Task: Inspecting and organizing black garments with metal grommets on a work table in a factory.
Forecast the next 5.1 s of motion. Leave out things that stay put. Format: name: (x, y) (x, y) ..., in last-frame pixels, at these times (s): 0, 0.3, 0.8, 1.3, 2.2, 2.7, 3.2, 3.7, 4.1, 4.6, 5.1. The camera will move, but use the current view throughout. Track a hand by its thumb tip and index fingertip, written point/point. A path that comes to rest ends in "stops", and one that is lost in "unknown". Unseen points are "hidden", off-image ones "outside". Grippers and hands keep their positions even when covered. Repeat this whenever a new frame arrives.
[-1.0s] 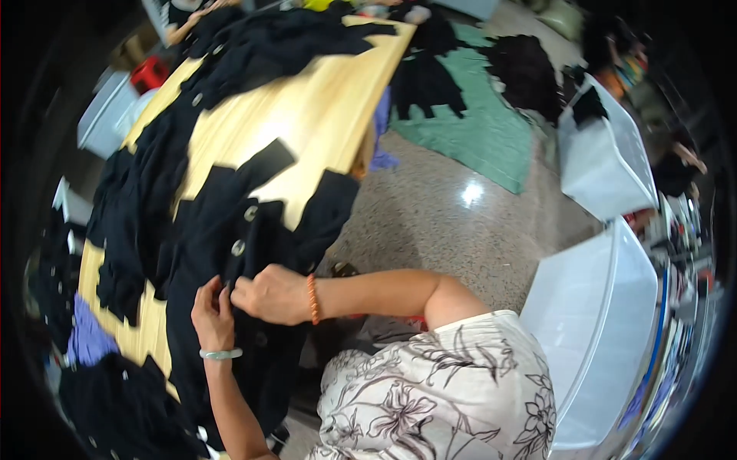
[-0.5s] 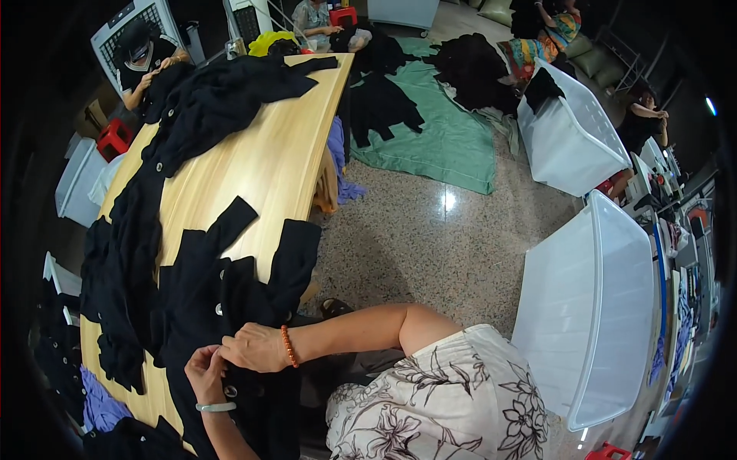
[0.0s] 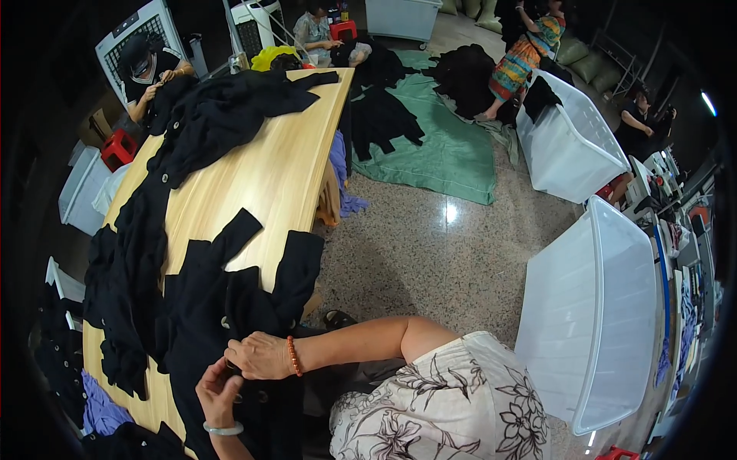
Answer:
black knit cardigan with metal buttons: (245, 389) (245, 390) (245, 392) (245, 363) (207, 377) (208, 386) (202, 376) (203, 376) (206, 380) (207, 394) (217, 383)
left hand: (234, 374)/(228, 360) (227, 376)/(227, 365) (226, 376)/(224, 374) (226, 335)/(219, 325) (233, 325)/(230, 326) (239, 326)/(238, 327) (239, 328)/(237, 326) (243, 346)/(240, 334) (244, 346)/(244, 337) (242, 357)/(237, 358) (262, 320)/(259, 315)
right hand: (243, 370)/(239, 357) (246, 366)/(242, 359) (246, 370)/(251, 362) (262, 333)/(259, 328) (255, 347)/(255, 344) (251, 341)/(251, 336) (253, 331)/(246, 324) (254, 339)/(249, 326) (260, 331)/(250, 330) (281, 332)/(280, 321) (286, 325)/(283, 316)

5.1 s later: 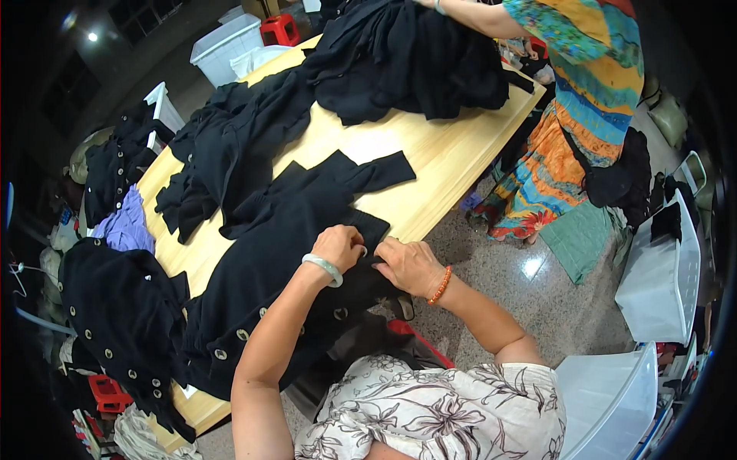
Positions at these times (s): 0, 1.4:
right hand: (380, 265)/(382, 256) (374, 262)/(365, 252)

